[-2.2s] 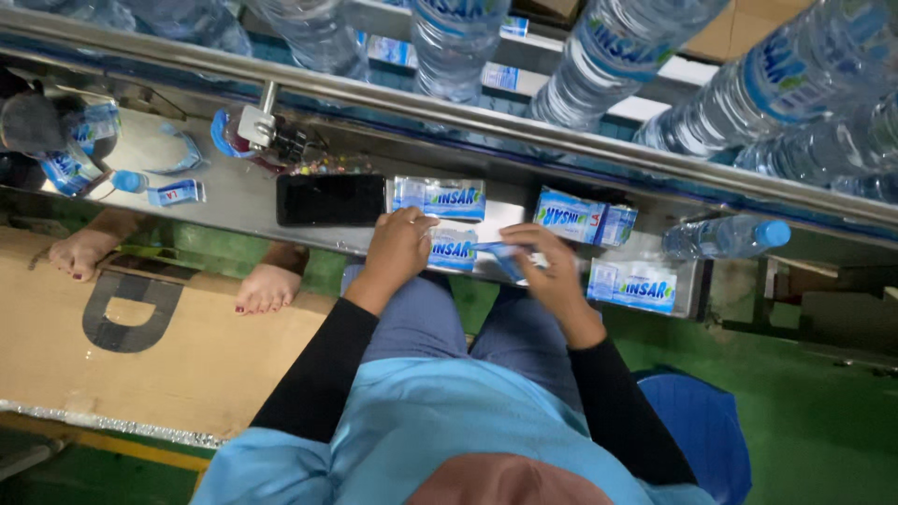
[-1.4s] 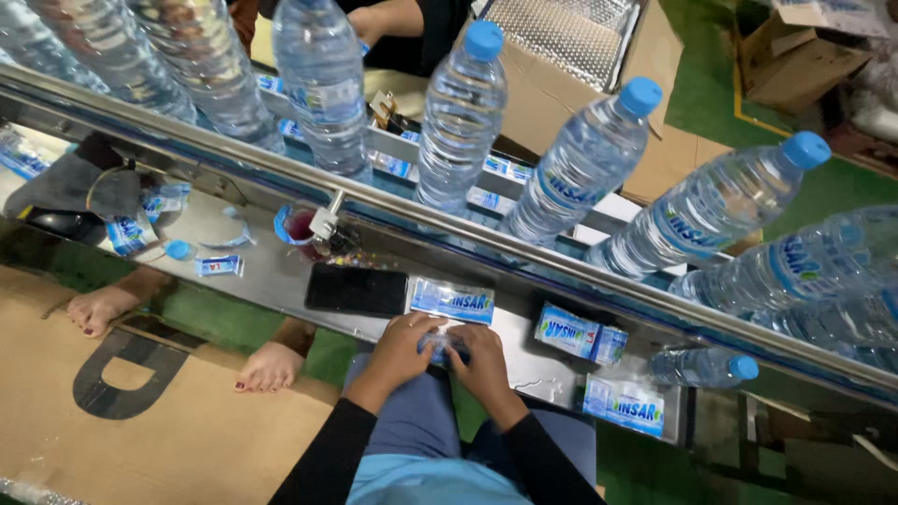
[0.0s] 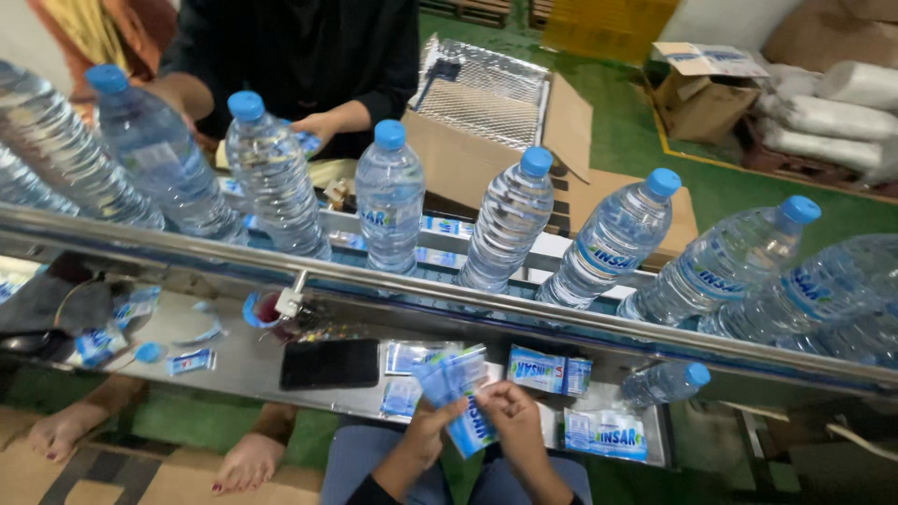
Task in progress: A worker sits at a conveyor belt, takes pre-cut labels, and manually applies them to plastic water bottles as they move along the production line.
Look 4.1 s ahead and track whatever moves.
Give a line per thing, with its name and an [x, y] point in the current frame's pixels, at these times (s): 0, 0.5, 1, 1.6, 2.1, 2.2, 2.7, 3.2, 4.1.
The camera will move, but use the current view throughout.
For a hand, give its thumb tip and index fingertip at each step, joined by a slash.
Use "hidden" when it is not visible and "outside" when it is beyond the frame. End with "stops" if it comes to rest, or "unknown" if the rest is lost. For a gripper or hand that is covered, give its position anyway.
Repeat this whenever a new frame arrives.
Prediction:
bunch of blue INSAR labels: [460, 400] [458, 420] [469, 444] [454, 443] [458, 441] [460, 442] [457, 440] [471, 447] [459, 449]
blue INSAR sleeve label: hidden hidden [544, 346] [675, 204] [697, 245] [701, 251] [732, 272] stops
blue INSAR sleeve label: hidden hidden hidden hidden hidden hidden hidden [508, 387] [611, 226]
left hand: [467, 405]/[467, 388] [470, 411]/[466, 398] [469, 417]/[499, 431] [469, 440]/[484, 429] [473, 438]/[486, 426] [474, 436]/[484, 424] [474, 428]/[480, 430] [462, 421]/[490, 422] [455, 421]/[484, 431]
right hand: [481, 405]/[486, 405] [489, 410]/[490, 406] [580, 358]/[580, 358] [661, 198]/[699, 156] [667, 243]/[771, 201] [667, 247]/[781, 212] [647, 332]/[734, 330] [548, 385]/[550, 392] [610, 218]/[661, 171]

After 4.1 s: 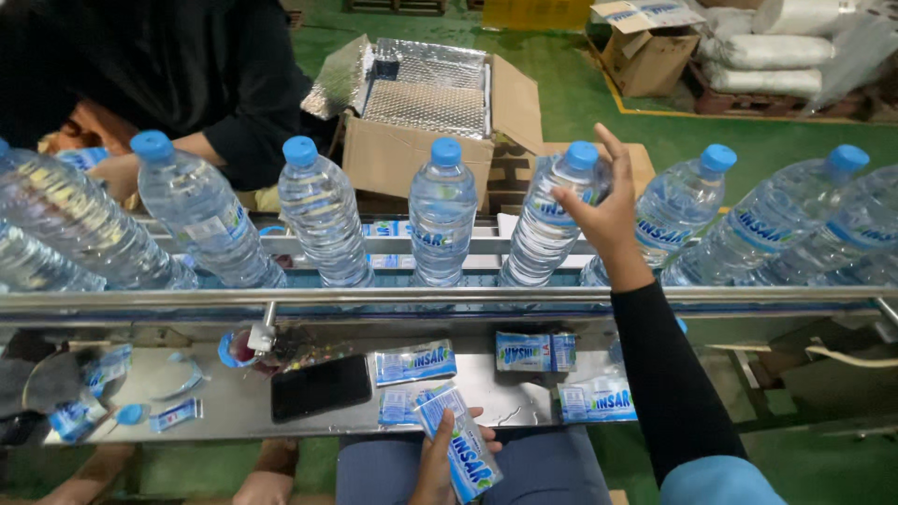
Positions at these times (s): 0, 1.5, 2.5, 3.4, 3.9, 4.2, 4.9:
blue INSAR sleeve label: [563, 201] [757, 237] stops
blue INSAR sleeve label: hidden [476, 365] [537, 201] [608, 233] [529, 234] stops
blue INSAR sleeve label: hidden hidden hidden hidden hidden [478, 406] [505, 159]
left hand: [450, 416]/[481, 420] [440, 415]/[468, 407] [433, 420]/[462, 418] [461, 431]/[462, 418] [477, 424]/[472, 411] [465, 424]/[454, 410] [445, 427]/[467, 423]
right hand: [558, 193]/[598, 139] [507, 344]/[510, 350] [526, 212]/[581, 148] [566, 244]/[663, 200] [482, 433]/[485, 395] [499, 400]/[501, 399] [500, 166]/[504, 138]

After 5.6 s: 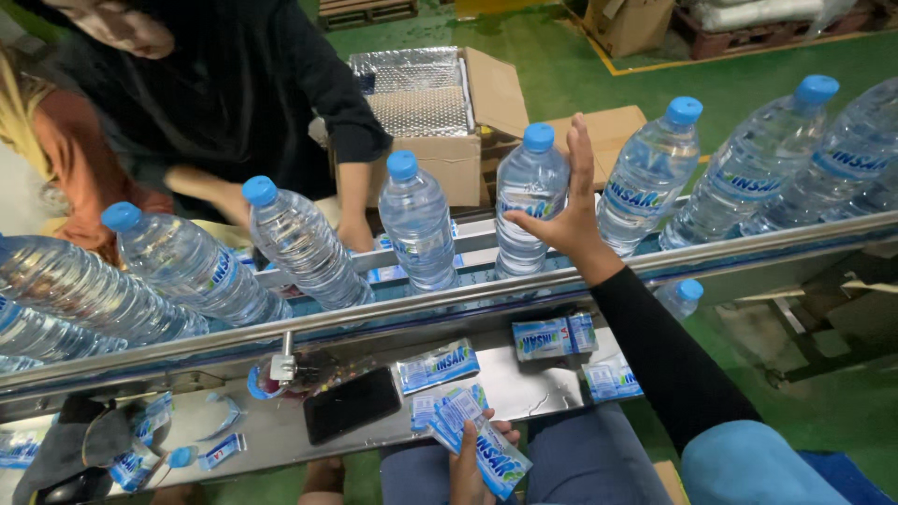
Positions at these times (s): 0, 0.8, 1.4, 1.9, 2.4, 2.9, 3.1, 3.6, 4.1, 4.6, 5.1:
bunch of blue INSAR labels: [481, 442] [484, 433] [482, 444] [474, 444] [479, 450] [479, 452] [482, 444] [479, 428] [500, 429] [508, 445] [488, 451]
blue INSAR sleeve label: [530, 208] [738, 194] [738, 194] [738, 194] [738, 194] [738, 194] [738, 194] [738, 194] hidden hidden hidden
blue INSAR sleeve label: hidden hidden [465, 226] [427, 181] [480, 224] [523, 232] [535, 231] [560, 237] stops
blue INSAR sleeve label: hidden hidden hidden hidden hidden hidden hidden hidden hidden [522, 252] [469, 161]
left hand: [470, 427]/[492, 420] [498, 421]/[492, 411] [469, 433]/[493, 414] [461, 432]/[485, 415] [466, 436]/[491, 421] [486, 439]/[491, 422] [493, 435]/[491, 418] [490, 419]/[495, 406] [514, 416]/[505, 407] [499, 428]/[529, 424] [477, 435]/[504, 427]
right hand: [507, 219]/[576, 141] [503, 436]/[497, 407] [503, 258]/[510, 254] [438, 170]/[436, 123] [490, 222]/[514, 138] [525, 232]/[569, 154] [541, 229]/[589, 161] [523, 391]/[544, 333] [527, 416]/[525, 410] [538, 290]/[540, 281] [468, 161]/[476, 129]

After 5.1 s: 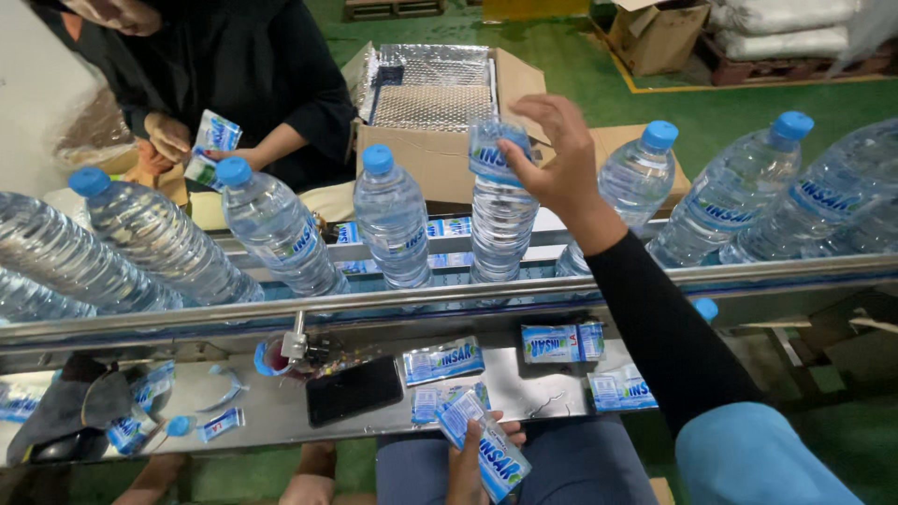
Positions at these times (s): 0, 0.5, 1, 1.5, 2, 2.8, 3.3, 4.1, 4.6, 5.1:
blue INSAR sleeve label: [498, 151] [542, 188] [575, 202] [605, 223] [628, 224] stops
blue INSAR sleeve label: hidden hidden hidden hidden hidden [478, 362] [381, 172] [470, 223] [526, 232] outside
left hand: [476, 426]/[501, 422] [475, 430]/[501, 426] [478, 434]/[505, 432] [499, 443]/[505, 434] [495, 427]/[492, 421] [477, 427]/[504, 432] [472, 432]/[496, 433] [473, 435]/[499, 437] [476, 440]/[501, 443] [489, 451]/[496, 441]
right hand: [502, 148]/[514, 116] [545, 178]/[586, 119] [585, 204]/[641, 145] [604, 223]/[679, 180] [538, 397]/[547, 350] [524, 351]/[530, 358] [420, 166]/[421, 160] [470, 218]/[520, 131] [495, 250]/[564, 176] [539, 298]/[615, 241]

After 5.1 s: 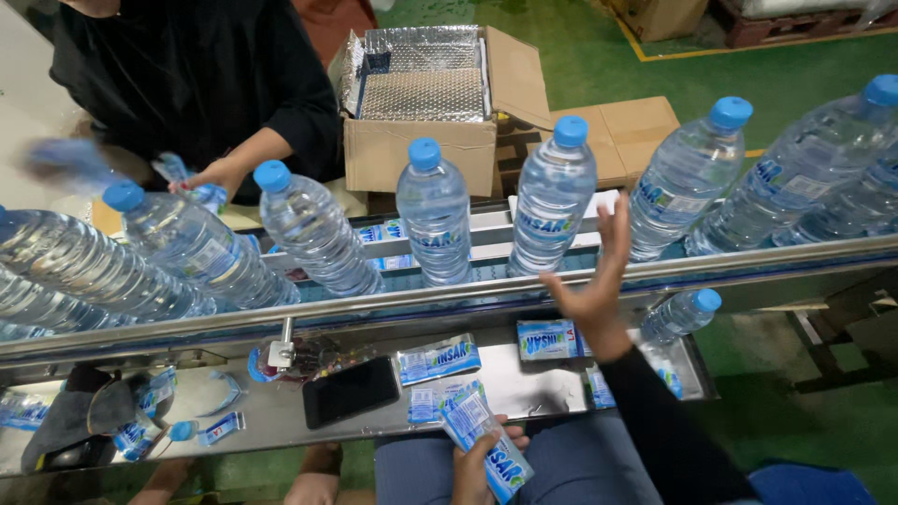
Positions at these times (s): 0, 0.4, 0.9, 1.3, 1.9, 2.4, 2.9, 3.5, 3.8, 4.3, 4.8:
blue INSAR sleeve label: hidden hidden [504, 406] [463, 263] [463, 190] [557, 211] [637, 206] [680, 218] [707, 216] stops
left hand: [499, 437]/[506, 426] [512, 424]/[504, 412] [497, 420]/[491, 408] [480, 425]/[509, 416] [474, 425]/[502, 417] [480, 428]/[508, 423] [487, 431]/[513, 429] [494, 433]/[516, 432] [510, 439]/[512, 427] [514, 429]/[497, 410] [512, 426]/[498, 415]
right hand: [540, 285]/[617, 222] [520, 412]/[527, 369] [527, 380]/[523, 382] [505, 270]/[506, 271] [455, 178]/[461, 119] [502, 222]/[575, 140] [544, 214]/[633, 145] [580, 214]/[691, 162] [636, 261]/[723, 226] [530, 420]/[527, 408] [507, 436]/[509, 426]

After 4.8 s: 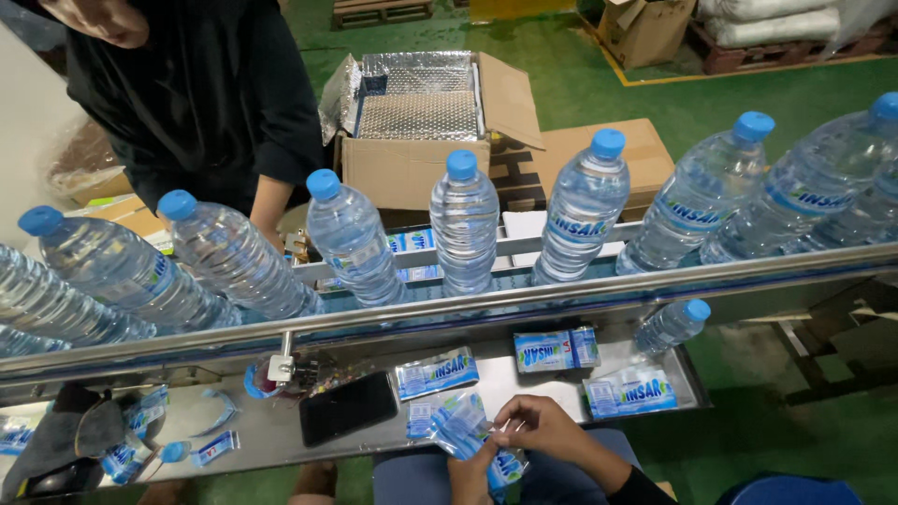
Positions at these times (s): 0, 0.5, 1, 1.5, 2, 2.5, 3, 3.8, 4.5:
bunch of blue INSAR labels: [476, 439] [489, 450] [480, 450] [478, 455] [485, 455] [485, 456] [494, 459] [478, 451] [486, 453]
blue INSAR sleeve label: hidden [544, 312] [561, 145] [606, 177] [646, 200] [687, 218] stops
blue INSAR sleeve label: hidden hidden hidden hidden hidden hidden [465, 426] [548, 177] [618, 205]
left hand: [504, 437]/[490, 426] [486, 437]/[506, 434] [479, 434]/[496, 432] [478, 441]/[496, 438] [487, 441]/[503, 439] [499, 446]/[498, 438] [494, 438]/[491, 429] [467, 437]/[494, 433] [480, 440]/[505, 439]
right hand: [498, 445]/[500, 435] [560, 308]/[568, 314] [540, 141]/[547, 130] [582, 178]/[646, 118] [605, 211]/[726, 157] [623, 241]/[745, 216] [504, 436]/[508, 435] [530, 161]/[542, 141] [597, 210]/[687, 161]

